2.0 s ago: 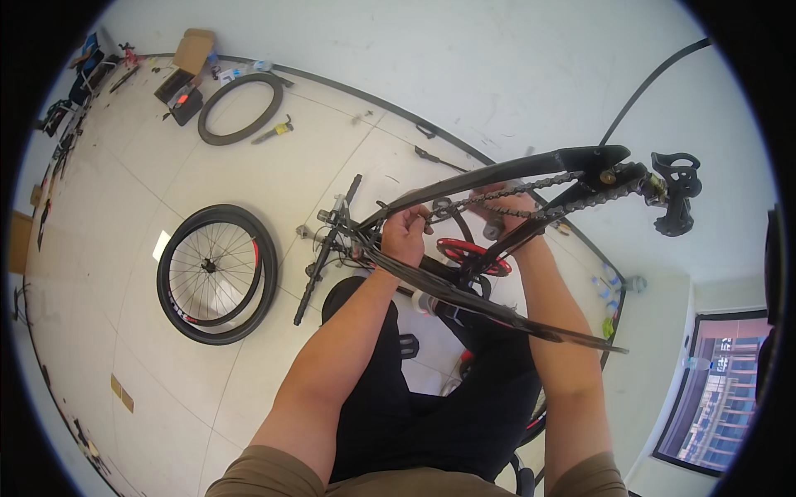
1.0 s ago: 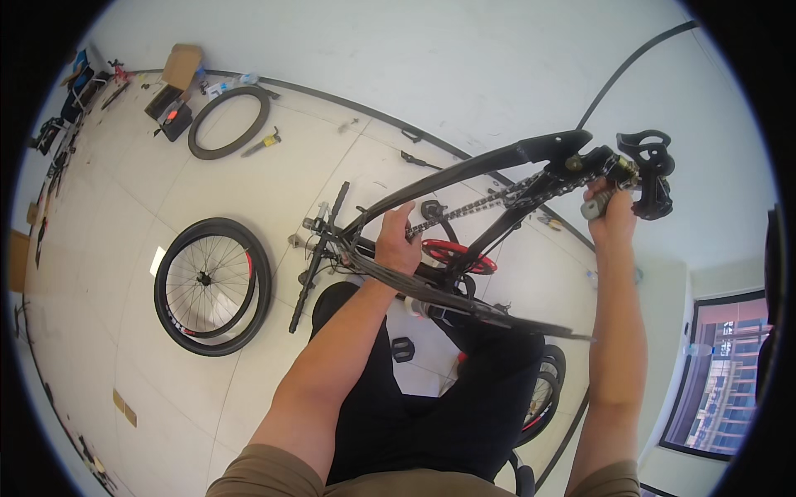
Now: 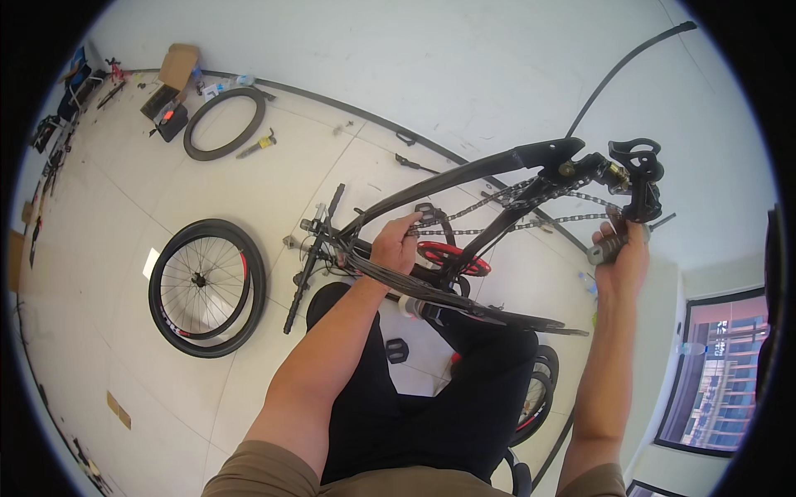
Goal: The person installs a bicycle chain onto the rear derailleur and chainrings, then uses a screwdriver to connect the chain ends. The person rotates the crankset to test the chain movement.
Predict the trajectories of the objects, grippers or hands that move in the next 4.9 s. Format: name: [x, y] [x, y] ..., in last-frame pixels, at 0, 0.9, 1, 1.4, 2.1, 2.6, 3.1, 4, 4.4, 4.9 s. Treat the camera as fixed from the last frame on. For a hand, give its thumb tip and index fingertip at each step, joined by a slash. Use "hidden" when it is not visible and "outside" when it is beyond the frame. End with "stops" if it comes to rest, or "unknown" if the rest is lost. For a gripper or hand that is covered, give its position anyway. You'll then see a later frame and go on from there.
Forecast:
metal bicycle chain: [510, 217] [500, 212] [500, 210] [508, 208] [502, 215] [479, 220] [482, 222] [456, 200] [491, 215] [498, 192]
gray-handled screwdriver: [622, 242] [609, 228] [614, 225] [631, 241] [608, 234] [546, 224] [545, 228] [474, 250] [501, 263] [527, 237]
left hand: [408, 233]/[417, 215] [410, 236]/[408, 226] [407, 225]/[406, 221] [397, 211]/[405, 209] [406, 217]/[402, 208] [407, 216]/[399, 208] [406, 217]/[399, 212] [395, 236]/[393, 210] [402, 256]/[401, 235] [402, 335]/[420, 331]
right hand: [634, 212]/[624, 212] [626, 204]/[613, 204] [631, 200]/[618, 200] [646, 212]/[635, 211] [632, 194]/[621, 193] [527, 207]/[524, 215] [523, 225]/[522, 214] [457, 237]/[479, 246] [474, 244]/[480, 250] [497, 217]/[492, 231]

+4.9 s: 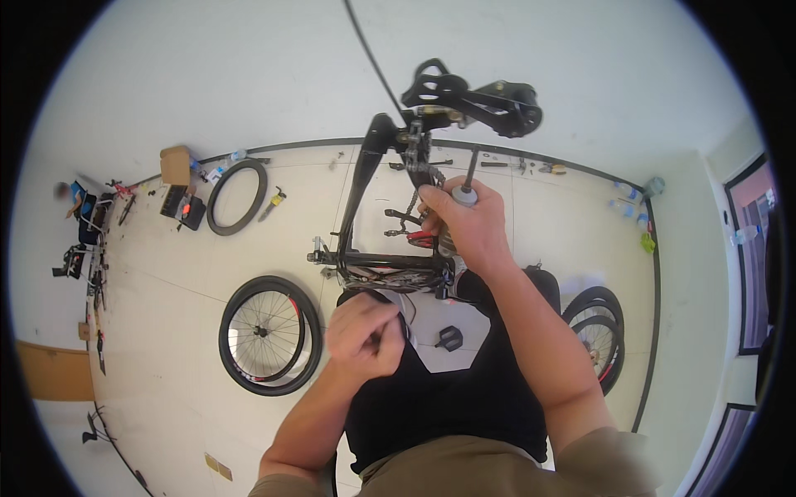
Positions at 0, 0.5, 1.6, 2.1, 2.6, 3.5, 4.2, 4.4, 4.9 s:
metal bicycle chain: [418, 168] [382, 158] [382, 153] [366, 170] [363, 161] [354, 181] [294, 170] [333, 168] [291, 163]
gray-handled screwdriver: [465, 193] [421, 197] [416, 164] [457, 197] [425, 202] [451, 210] [461, 211] [474, 220] [425, 217]
left hand: [382, 317]/[390, 309] [363, 255]/[383, 228] [403, 193]/[402, 181] [388, 198]/[394, 197] [386, 196]/[387, 194] [365, 218]/[371, 216] [241, 153]/[243, 129] [253, 167]/[256, 137] [269, 154]/[269, 121]
right hand: [424, 190]/[432, 202] [395, 203]/[412, 205] [403, 173]/[404, 158] [453, 208]/[448, 199] [415, 222]/[417, 210] [442, 223]/[441, 214] [450, 221]/[451, 218] [461, 226]/[462, 225] [419, 232]/[428, 230]

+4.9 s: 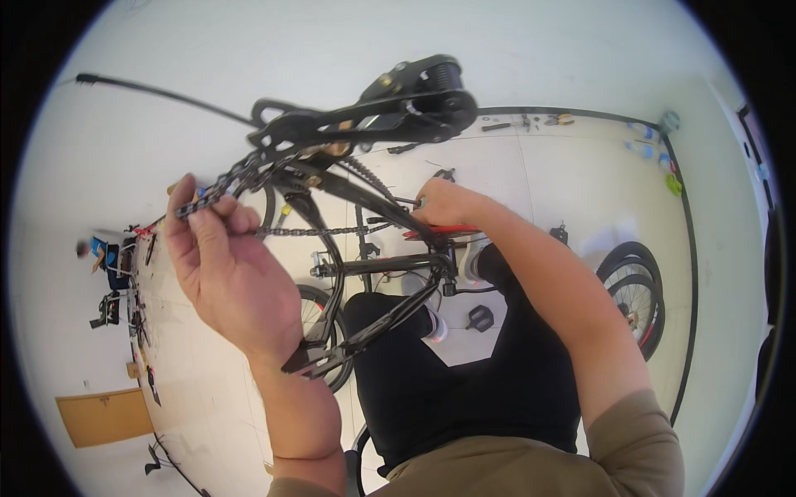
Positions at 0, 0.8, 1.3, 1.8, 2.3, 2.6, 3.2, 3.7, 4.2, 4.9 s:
metal bicycle chain: [249, 193] [252, 185] [271, 170] [263, 181] [248, 178] [241, 162] [320, 148] [361, 136] [447, 130] [487, 94]
gray-handled screwdriver: [418, 203] hidden hidden hidden [484, 180] [433, 356] [414, 257] [421, 199] [529, 67] [557, 120]
black bicycle frame with red chainring: [417, 251] [417, 251] [417, 251] [417, 251] [417, 251] [417, 251] [393, 216] [394, 214] [406, 225] [409, 223]
left hand: [195, 211]/[190, 178] [179, 215]/[170, 184] [196, 198]/[184, 166] [191, 210]/[180, 178] [197, 198]/[193, 167] [193, 186]/[191, 154] [320, 180]/[322, 180] [367, 160]/[350, 145] [363, 144]/[355, 126] [361, 132]/[352, 120]
right hand: [414, 219]/[425, 215] [383, 220]/[387, 222] [396, 219]/[396, 213] [374, 227]/[370, 217] [458, 178]/[457, 169] [404, 332]/[401, 301] [378, 257]/[381, 240] [379, 209]/[387, 199] [444, 39]/[459, 56] [553, 128]/[560, 118]

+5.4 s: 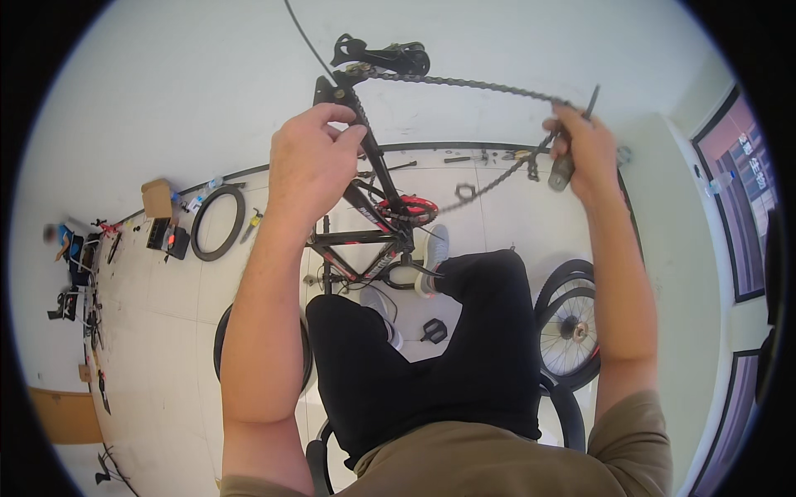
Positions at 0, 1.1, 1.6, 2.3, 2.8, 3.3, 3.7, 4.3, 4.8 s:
metal bicycle chain: [498, 92] [492, 179] [478, 192] [473, 204] [471, 229] [455, 240] [437, 246] [409, 239] [403, 234]
gray-handled screwdriver: [573, 140] [572, 240] [563, 242] [571, 243] [563, 251] [570, 252] [545, 261] [524, 267] [500, 278]
black bicycle frame with red chainring: [383, 221] [376, 232] [385, 249] stops
left hand: [355, 129]/[346, 121] [336, 220]/[260, 181] [413, 299]/[418, 272] [393, 301]/[397, 290] [397, 300]/[402, 285] [409, 303]/[409, 281] [491, 310]/[492, 278] [472, 281]/[464, 247] [465, 265]/[469, 252]
right hand: [557, 106]/[557, 117] [548, 218]/[551, 225] [538, 226]/[540, 232] [547, 224]/[550, 228] [529, 243]/[540, 252] [536, 244]/[539, 248] [511, 263]/[515, 263] [493, 268]/[494, 271] [476, 279]/[480, 277]

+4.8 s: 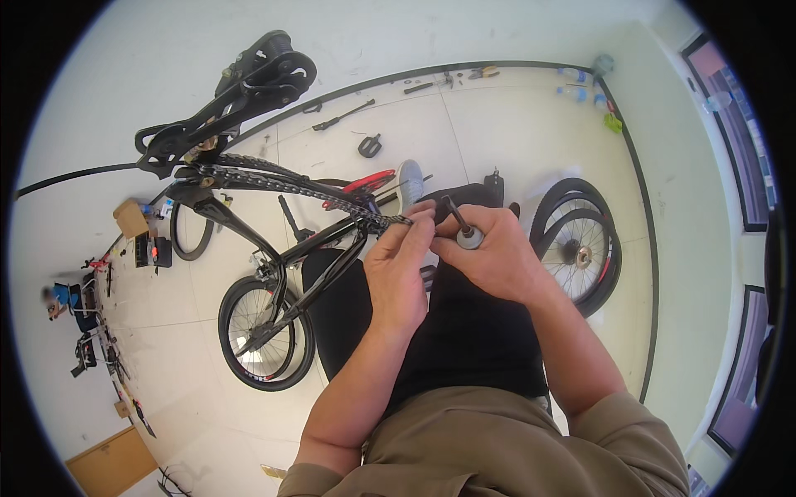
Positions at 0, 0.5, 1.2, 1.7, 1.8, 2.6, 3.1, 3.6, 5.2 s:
metal bicycle chain: [342, 206] [340, 208] [344, 207] [351, 211] [350, 213] [360, 209] [356, 215] [354, 220] [376, 225]
gray-handled screwdriver: [468, 235] [452, 257] [453, 287] [459, 279] [458, 280] [465, 272] [458, 280] [457, 304] [440, 276]
left hand: [422, 226]/[426, 208] [404, 231]/[413, 232] [405, 282]/[393, 256] [416, 291]/[407, 260] [415, 291]/[406, 261] [423, 290]/[419, 269] [412, 283]/[425, 273] [396, 264]/[408, 256] [383, 257]/[404, 255]
right hand: [437, 242]/[444, 236] [433, 257]/[436, 240] [421, 281]/[423, 288] [427, 278]/[429, 282] [425, 279]/[428, 283] [435, 263]/[436, 268] [424, 285]/[427, 285] [422, 321]/[428, 312] [412, 298]/[409, 293]

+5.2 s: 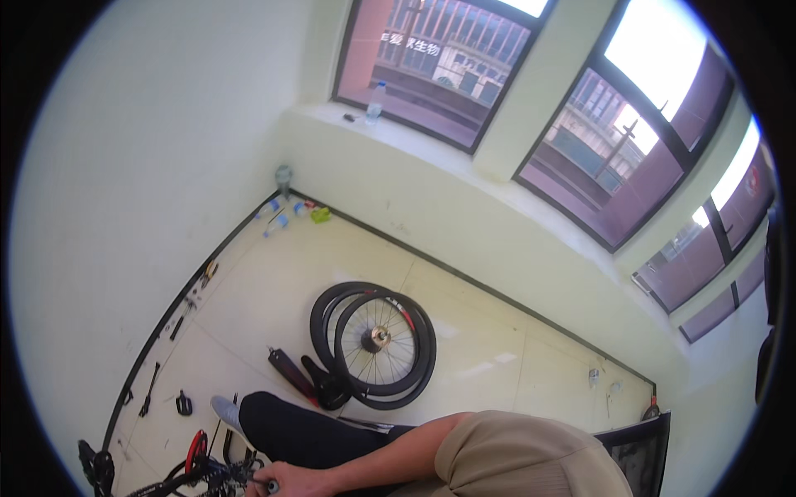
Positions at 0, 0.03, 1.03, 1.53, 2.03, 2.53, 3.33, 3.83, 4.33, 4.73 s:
metal bicycle chain: [218, 481] [216, 481] [189, 493] outside outside [231, 492] [231, 492] outside [220, 479] [234, 491]
gray-handled screwdriver: [270, 486] [267, 488] [289, 492] [284, 484] [285, 454] [280, 408] [282, 406] [279, 407] [303, 376] [311, 377]
left hand: [248, 489]/[258, 476] [244, 488]/[255, 475] outside/[225, 481] outside/[252, 484] [247, 492]/[233, 485] outside [281, 496]/[283, 488] outside outside/[211, 496] outside
right hand: outside outside [239, 463]/[260, 483] [257, 481]/[269, 483] [258, 439]/[269, 445] [252, 379]/[256, 387] [261, 368]/[251, 383] [249, 371]/[238, 369] [282, 363]/[274, 356] [284, 372]/[280, 362]

